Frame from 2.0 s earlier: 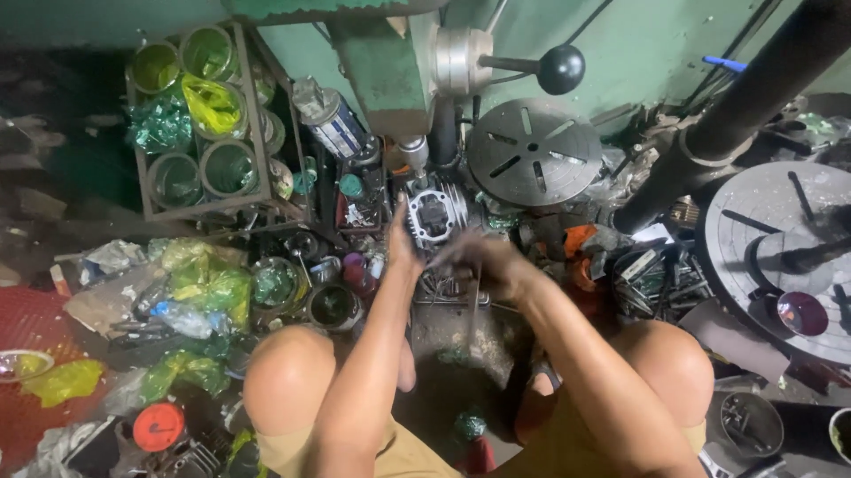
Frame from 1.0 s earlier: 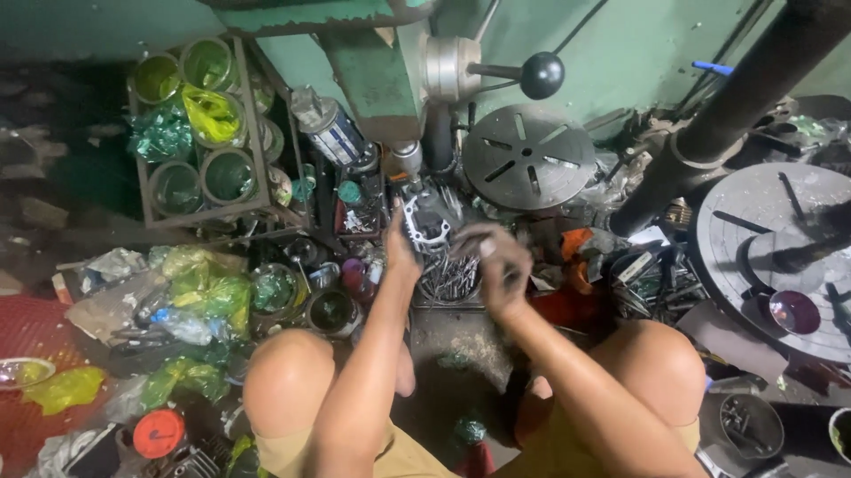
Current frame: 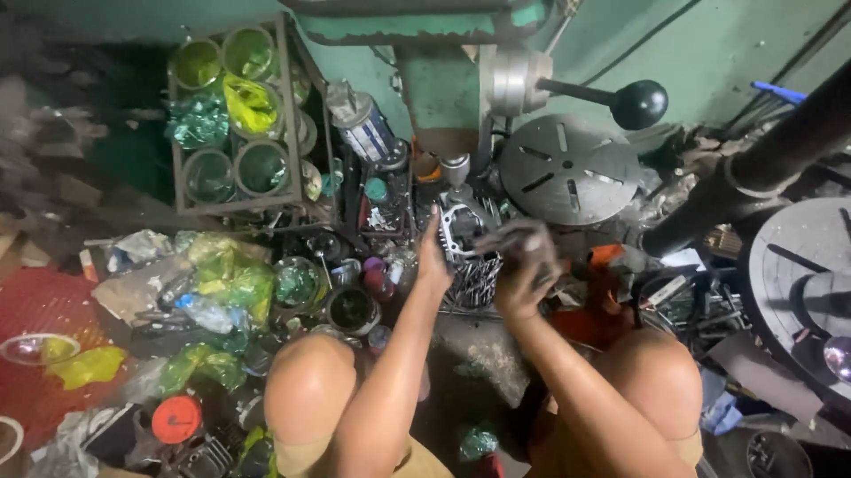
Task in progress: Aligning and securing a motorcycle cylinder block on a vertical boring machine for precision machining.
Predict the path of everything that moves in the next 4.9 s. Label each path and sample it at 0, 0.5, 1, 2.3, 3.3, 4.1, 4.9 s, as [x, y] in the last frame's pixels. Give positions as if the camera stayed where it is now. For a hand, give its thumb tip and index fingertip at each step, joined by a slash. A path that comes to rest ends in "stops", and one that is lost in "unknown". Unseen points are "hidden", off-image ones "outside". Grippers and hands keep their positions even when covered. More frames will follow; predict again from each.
long flat metal file: [499, 239] [509, 178] [507, 178] [653, 137] hidden hidden hidden
left hand: [437, 211]/[444, 221] [440, 205]/[441, 220] [435, 207]/[442, 213] [390, 159]/[372, 161] [479, 174]/[466, 175] stops
right hand: [535, 233]/[502, 247] [565, 158]/[549, 170] [553, 157]/[565, 184] [466, 242]/[499, 235] [478, 225]/[496, 226] [487, 228]/[498, 229] [484, 222]/[498, 226]

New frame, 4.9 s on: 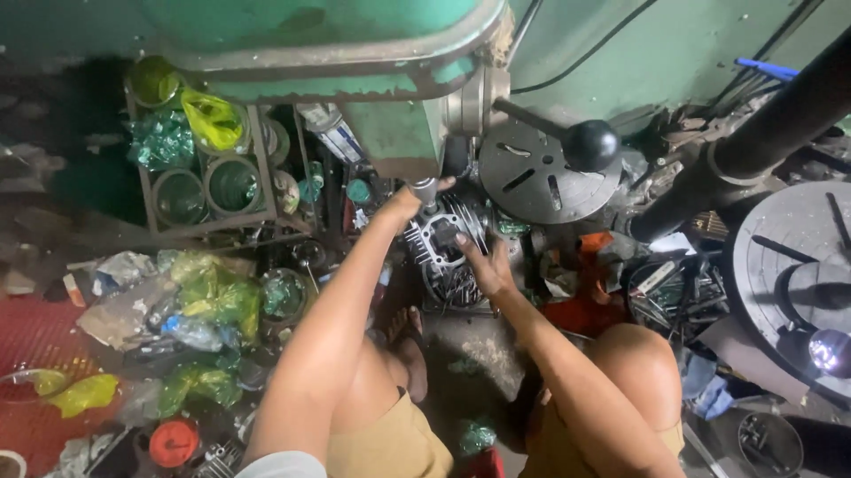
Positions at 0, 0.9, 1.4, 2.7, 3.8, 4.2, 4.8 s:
left hand: [456, 178]/[438, 177] [453, 172]/[436, 168] [453, 176]/[445, 175] [445, 176]/[437, 180] [432, 185]/[433, 188] [440, 178]/[434, 190] [449, 176]/[432, 185]
right hand: [459, 235]/[477, 233] [460, 232]/[469, 230] [464, 233]/[481, 229] [474, 227]/[486, 228] [481, 224]/[481, 224] [486, 222]/[484, 223] [477, 212]/[475, 213]

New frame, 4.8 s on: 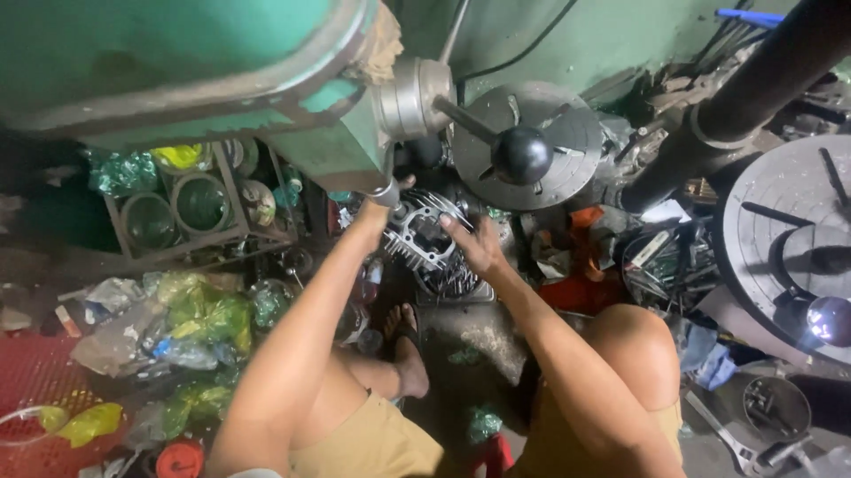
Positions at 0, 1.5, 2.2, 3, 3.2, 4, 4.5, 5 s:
left hand: [415, 174]/[401, 184] [405, 172]/[398, 180] [413, 170]/[397, 184] [407, 178]/[399, 176] [404, 176]/[401, 176] [414, 167]/[397, 176] [416, 170]/[396, 170] [416, 165]/[393, 167]
right hand: [445, 212]/[446, 210] [433, 210]/[438, 228] [434, 210]/[441, 216] [431, 207]/[438, 231] [431, 208]/[440, 230] [434, 211]/[438, 226] [434, 210]/[442, 228] [431, 216]/[440, 233]

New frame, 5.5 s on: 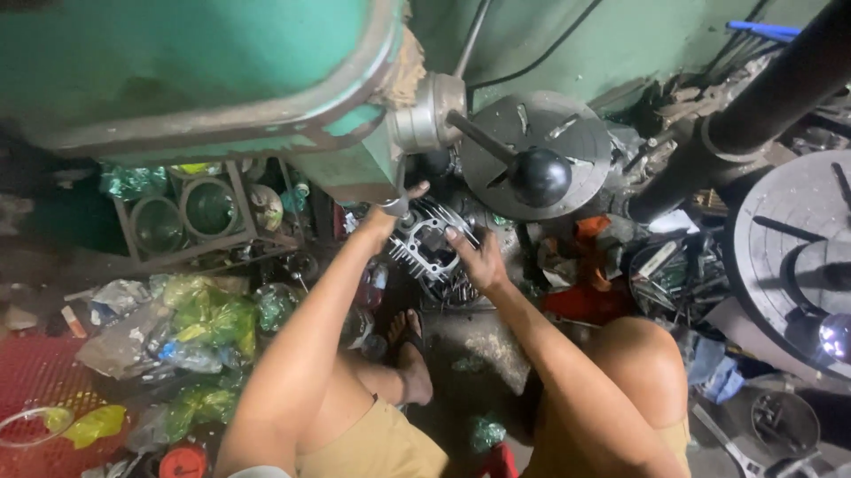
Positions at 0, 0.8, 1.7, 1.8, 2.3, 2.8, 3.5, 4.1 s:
finned aluminium motorcycle cylinder block: [431, 240] [429, 242] [434, 238] [449, 242] [405, 242] [443, 241] [450, 250] [457, 243]
left hand: [429, 179]/[405, 188] [428, 178]/[407, 180] [423, 181]/[410, 179] [422, 179]/[408, 177] [698, 330]/[695, 284] outside [823, 343]/[803, 297] [410, 239]/[430, 227]
right hand: [438, 219]/[446, 238] [441, 224]/[447, 243] [456, 231]/[465, 237] [459, 228]/[473, 231] [423, 246]/[431, 255] [457, 239]/[465, 234] [465, 250]/[470, 248] [475, 233]/[487, 233]

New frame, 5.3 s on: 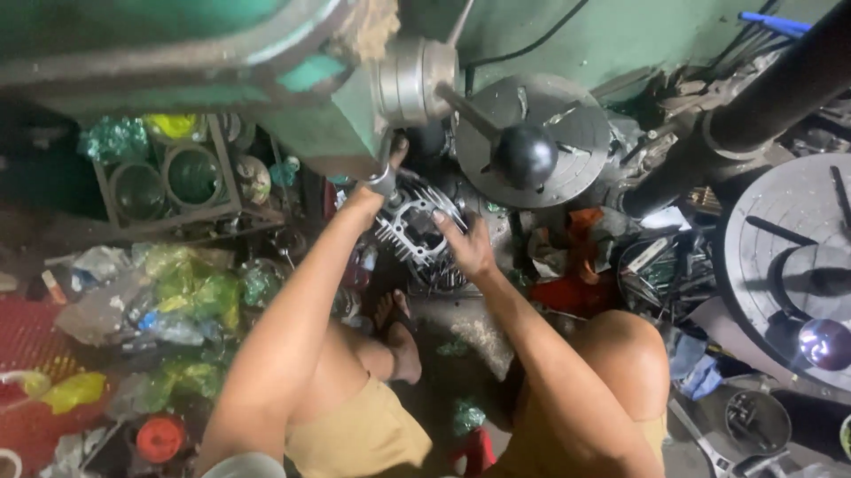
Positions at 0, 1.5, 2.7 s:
left hand: [414, 147]/[388, 155] [416, 164]/[400, 132] [420, 159]/[399, 139]
right hand: [439, 211]/[445, 218] [422, 201]/[429, 217] [423, 209]/[432, 221]

